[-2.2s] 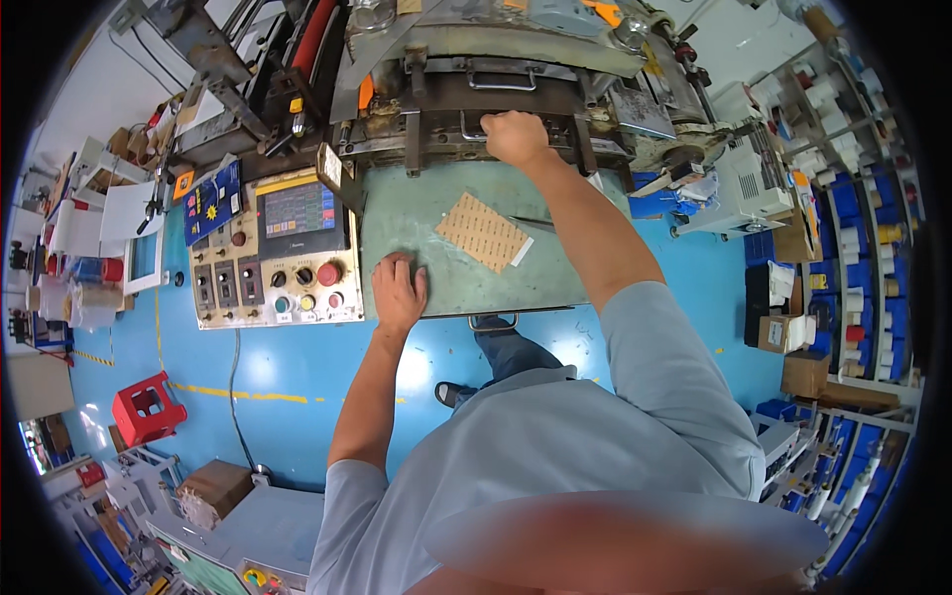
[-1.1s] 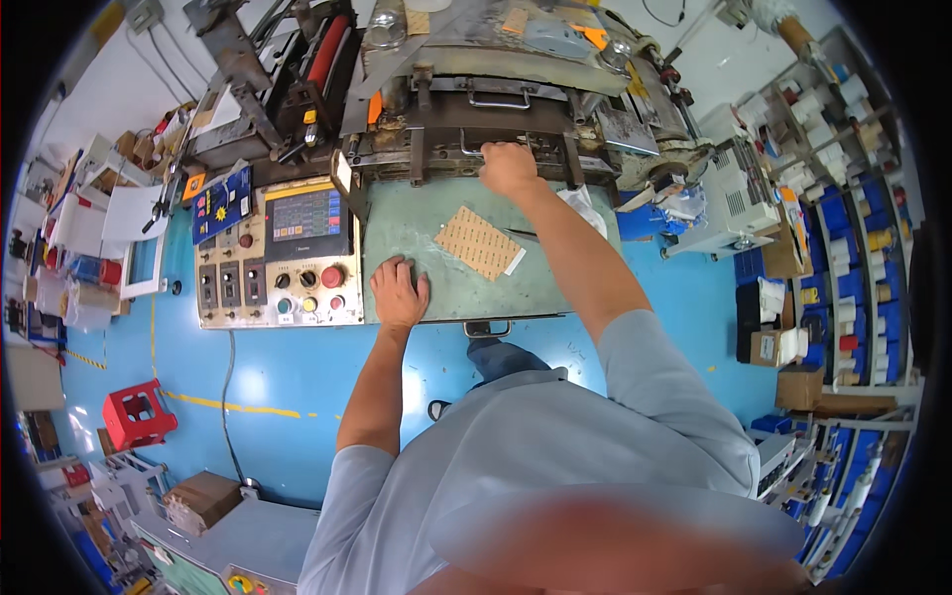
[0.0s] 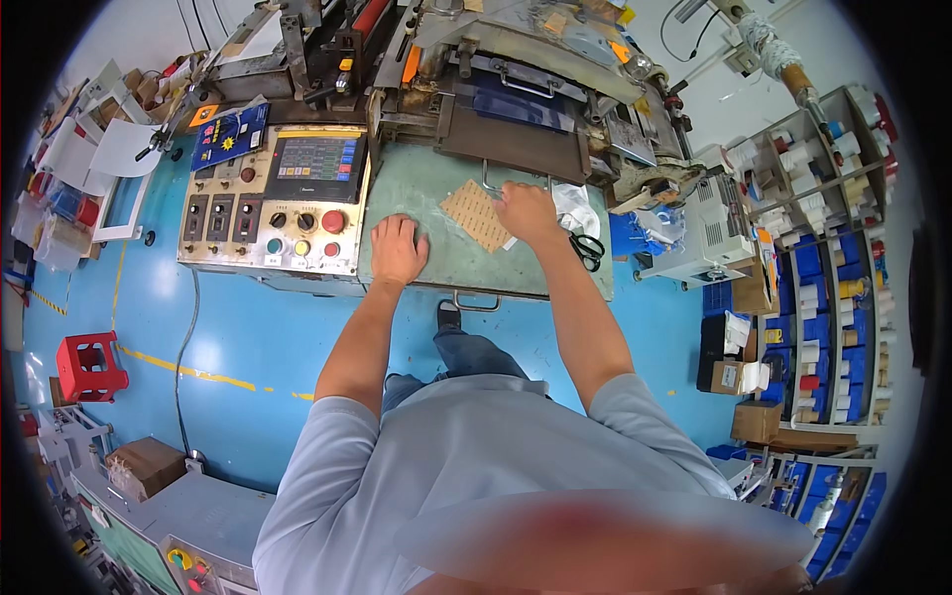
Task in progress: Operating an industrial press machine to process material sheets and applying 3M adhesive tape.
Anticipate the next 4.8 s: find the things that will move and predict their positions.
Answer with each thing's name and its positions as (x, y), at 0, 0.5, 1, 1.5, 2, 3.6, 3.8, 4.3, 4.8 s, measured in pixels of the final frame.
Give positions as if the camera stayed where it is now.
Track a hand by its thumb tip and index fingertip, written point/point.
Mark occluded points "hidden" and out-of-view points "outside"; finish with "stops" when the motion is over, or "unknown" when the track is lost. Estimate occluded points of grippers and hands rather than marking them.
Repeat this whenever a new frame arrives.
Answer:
dark metal sliding plate with handle: (513, 137) (506, 172) (502, 193) (506, 185) (506, 185) (506, 185) (506, 185) (501, 198) (491, 218)
dark blue carbon paper sheet: (522, 109) (522, 109) (522, 109) (522, 109) (522, 109) (522, 109) (522, 109) (512, 167) (512, 213)
clear plastic film sheet: (519, 109) (519, 109) (519, 109) (519, 109) (535, 109) (536, 115) (535, 121) (526, 135) (531, 161)
left hand: (422, 237)/(415, 225) (396, 232)/(391, 222) (517, 220)/(521, 205) (519, 212)/(522, 181) (537, 215)/(540, 187) (493, 193)/(501, 176) (503, 219)/(513, 202) (534, 314)/(513, 315) (531, 367)/(504, 372)
right hand: (497, 202)/(509, 199) (483, 268)/(501, 271) (480, 304)/(494, 302) (517, 297)/(518, 285) (597, 210)/(594, 198) (613, 179)/(587, 165) (577, 204)/(574, 184) (556, 207)/(557, 184) (546, 238)/(549, 201)

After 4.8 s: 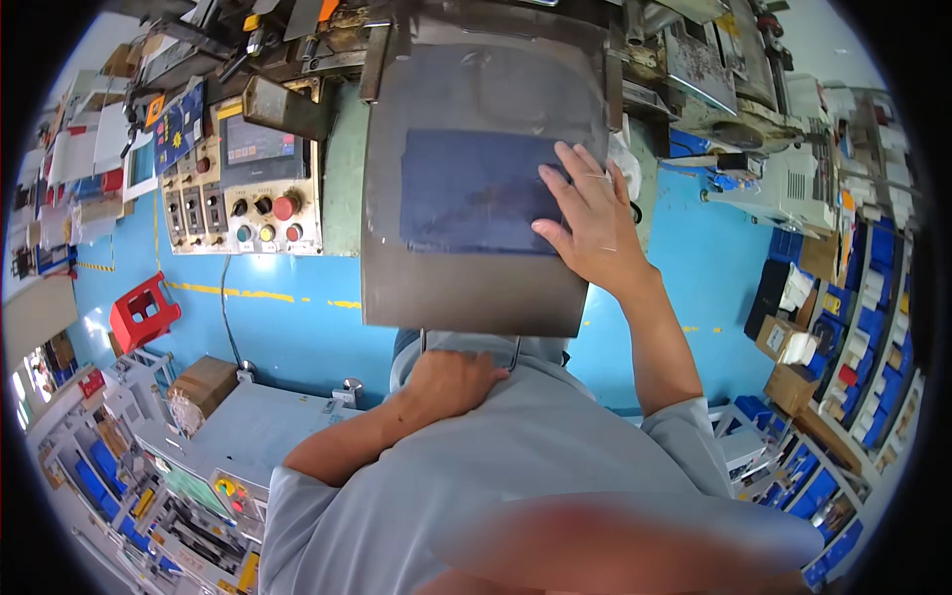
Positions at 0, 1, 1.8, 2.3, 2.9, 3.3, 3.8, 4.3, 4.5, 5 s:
dark blue carbon paper sheet: (491, 190) (512, 174) (517, 100) (509, 93) (499, 86) (517, 79) (514, 76) (510, 76) stops
right hand: (539, 226)/(549, 174) (587, 145)/(588, 130) (573, 79)/(572, 64) (560, 65)/(559, 53) (545, 64)/(554, 59) (563, 56)/(576, 43) (569, 52)/(586, 28) (574, 65)/(589, 35) (564, 90)/(582, 48) (580, 178)/(579, 129)

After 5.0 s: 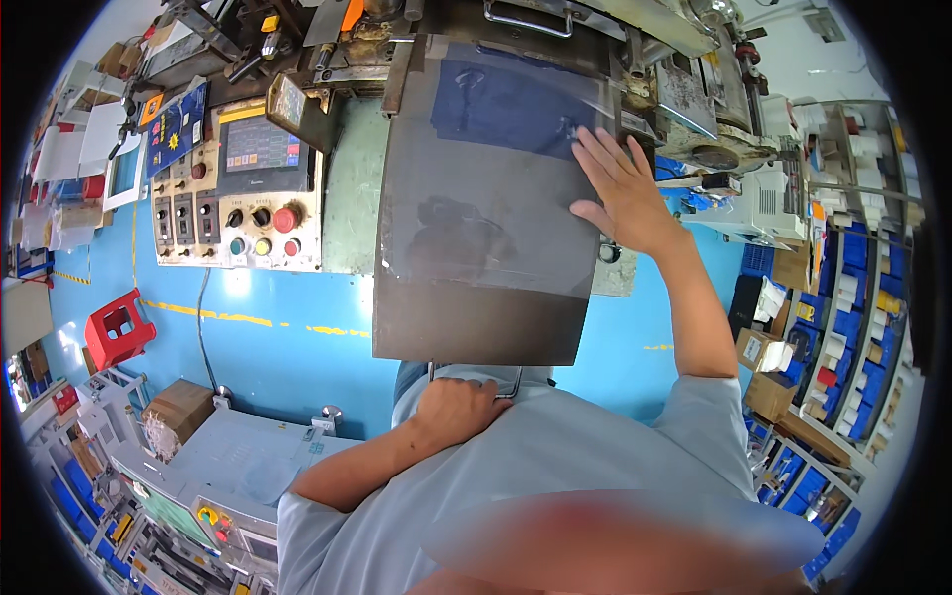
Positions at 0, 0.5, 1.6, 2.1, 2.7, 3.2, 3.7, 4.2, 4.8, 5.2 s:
dark metal sliding plate with handle: (489, 196) (494, 203) (502, 132) (515, 85) (510, 64) (515, 70) (509, 67) stops
left hand: (508, 404)/(481, 399) (492, 394)/(479, 386) (513, 276)/(495, 269) (499, 196)/(498, 187) (508, 103)/(504, 99) (384, 238)/(372, 211) (330, 263)/(298, 241) (398, 227)/(390, 209) stops
right hand: (581, 197)/(582, 151) (576, 221)/(592, 185) (558, 181)/(566, 150) (469, 188)/(483, 165) (488, 76)/(496, 57) (473, 75)/(502, 81) (464, 78)/(496, 83) (462, 79)/(491, 81) (466, 82)/(489, 82) (475, 79)/(499, 79)

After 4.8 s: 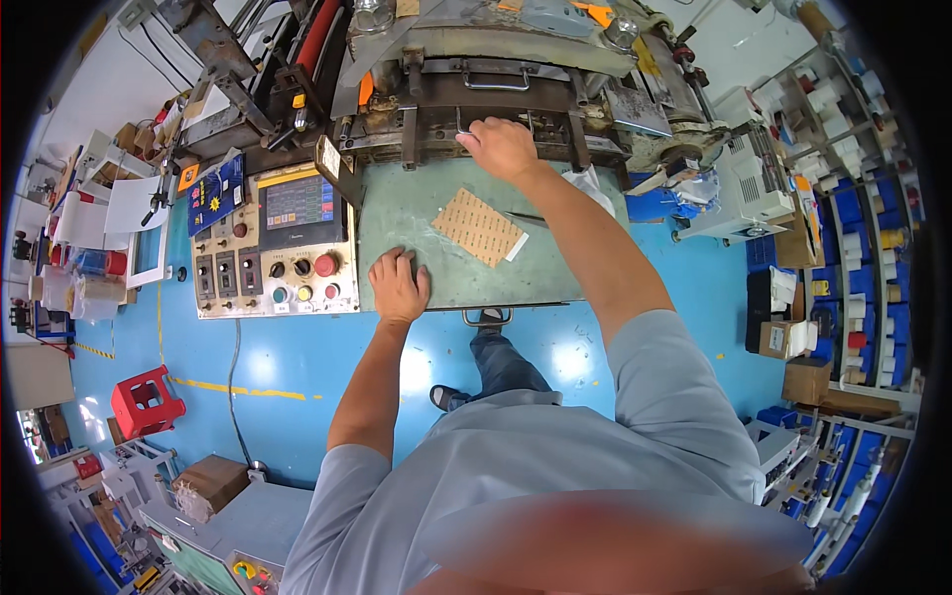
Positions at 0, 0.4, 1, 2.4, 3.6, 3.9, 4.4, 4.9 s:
dark metal sliding plate with handle: (492, 123) (491, 119) (490, 139) (497, 241) (499, 225) stops
clear plastic film sheet: (488, 123) (488, 123) (488, 123) (488, 123) (508, 209) (507, 207) (510, 197) (505, 198)
left hand: (422, 269)/(411, 252) (422, 269)/(412, 252) (426, 267)/(416, 251) (525, 318)/(519, 289) (558, 291)/(558, 268) (540, 269)/(541, 265) (530, 279)/(531, 271) (534, 281)/(535, 270)
right hand: (459, 140)/(477, 138) (465, 137)/(484, 134) (478, 215)/(503, 213) (480, 416)/(498, 408) (590, 227)/(594, 209) (596, 175)/(585, 174) (546, 138)/(552, 114) (542, 131)/(553, 120)

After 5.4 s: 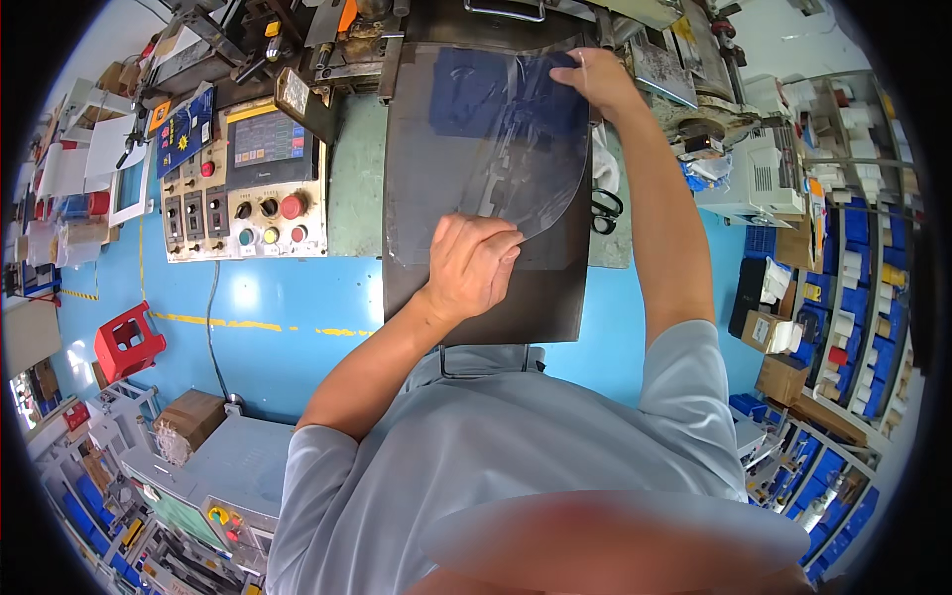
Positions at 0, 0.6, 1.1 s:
dark blue carbon paper sheet: (506, 94) (690, 241) (430, 264)
clear plastic film sheet: (489, 153) (419, 158) (419, 158)
left hand: (515, 244)/(518, 234) (520, 274)/(520, 247) (365, 260)/(379, 256)
right hand: (557, 72)/(564, 62) (745, 256)/(753, 246) (519, 261)/(529, 235)

